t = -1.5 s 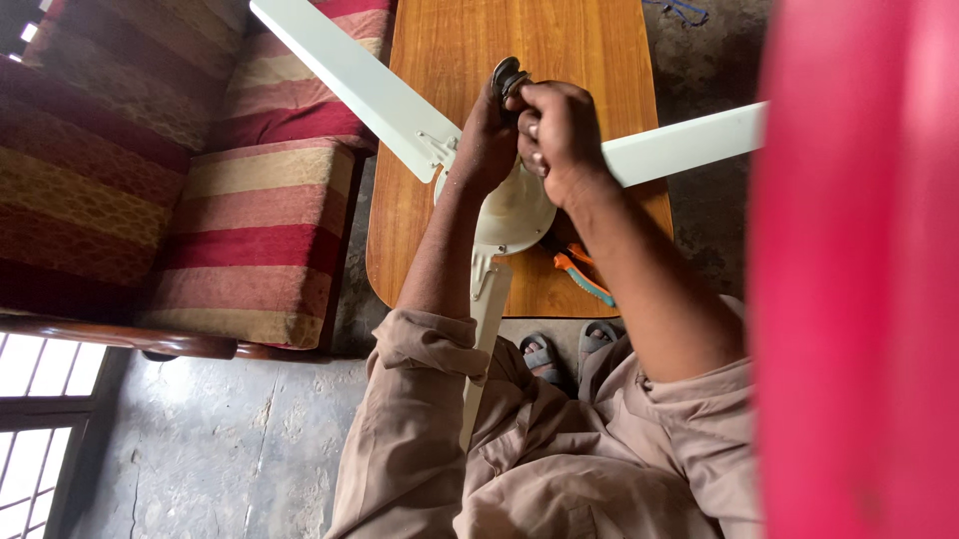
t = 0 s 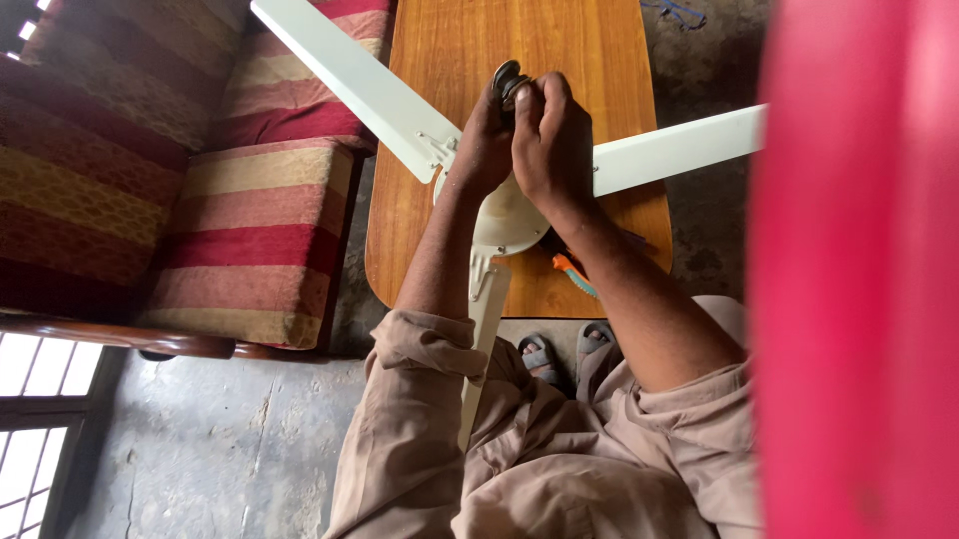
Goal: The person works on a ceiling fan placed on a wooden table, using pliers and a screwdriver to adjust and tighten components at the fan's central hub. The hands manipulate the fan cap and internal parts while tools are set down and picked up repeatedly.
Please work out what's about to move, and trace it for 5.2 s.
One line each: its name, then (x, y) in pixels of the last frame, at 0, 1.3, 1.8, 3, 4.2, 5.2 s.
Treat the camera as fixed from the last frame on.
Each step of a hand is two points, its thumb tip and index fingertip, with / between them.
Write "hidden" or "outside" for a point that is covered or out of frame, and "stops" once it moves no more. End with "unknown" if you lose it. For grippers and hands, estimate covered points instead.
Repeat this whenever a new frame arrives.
left hand: (531, 107)/(520, 70) (533, 107)/(524, 73) (531, 122)/(528, 81) (532, 113)/(526, 79) (532, 110)/(526, 78) (533, 121)/(532, 86)

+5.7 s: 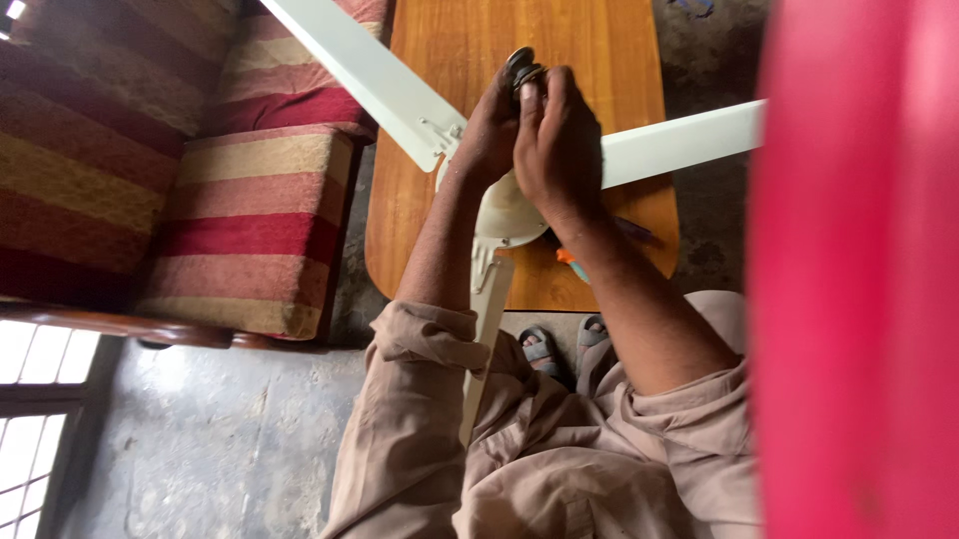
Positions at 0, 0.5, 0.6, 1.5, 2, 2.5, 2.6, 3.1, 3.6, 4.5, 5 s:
white three-blade ceiling fan: (499, 190) (503, 189) (501, 190) (500, 191) (499, 190) (500, 189) (499, 190) (500, 190) (499, 187) (505, 189) (529, 208)
left hand: (541, 104)/(533, 58) (540, 106)/(542, 75) (539, 109)/(541, 71) (539, 103)/(534, 72) (539, 96)/(530, 64) (536, 103)/(537, 67) (534, 108)/(538, 64) (536, 100)/(537, 82) (536, 92)/(536, 65) (494, 112)/(480, 52) (578, 242)/(536, 166)
right hand: (534, 82)/(538, 95) (547, 84)/(530, 103) (548, 87)/(528, 101) (541, 72)/(529, 93) (532, 77)/(538, 90) (539, 81)/(527, 100) (541, 80)/(524, 99) (541, 80)/(529, 100) (529, 78)/(535, 91) (563, 141)/(564, 153) (605, 224)/(646, 143)

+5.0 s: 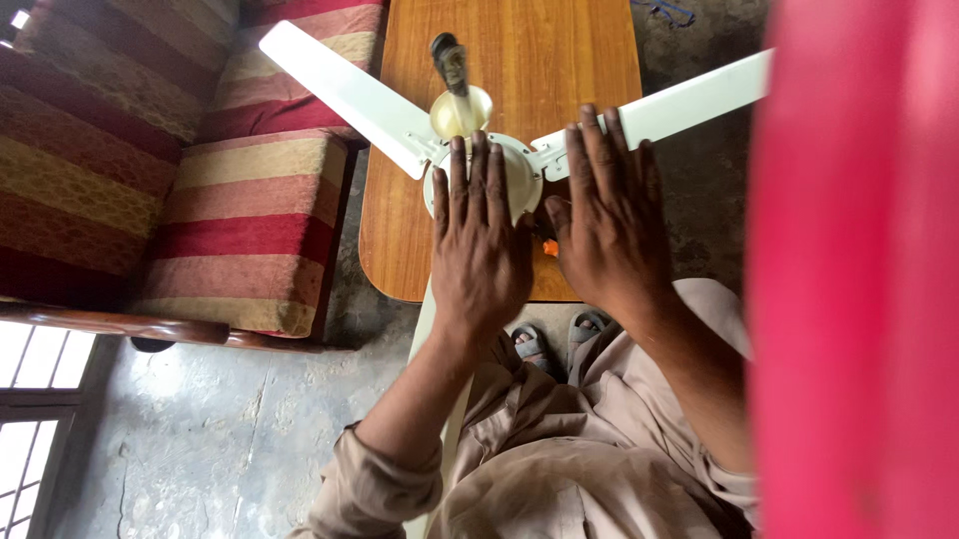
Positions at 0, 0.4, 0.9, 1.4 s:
left hand: (524, 210)/(484, 145) (559, 232)/(518, 161) stops
right hand: (549, 196)/(577, 123) (572, 228)/(590, 148) (592, 240)/(594, 152) (575, 233)/(592, 152)

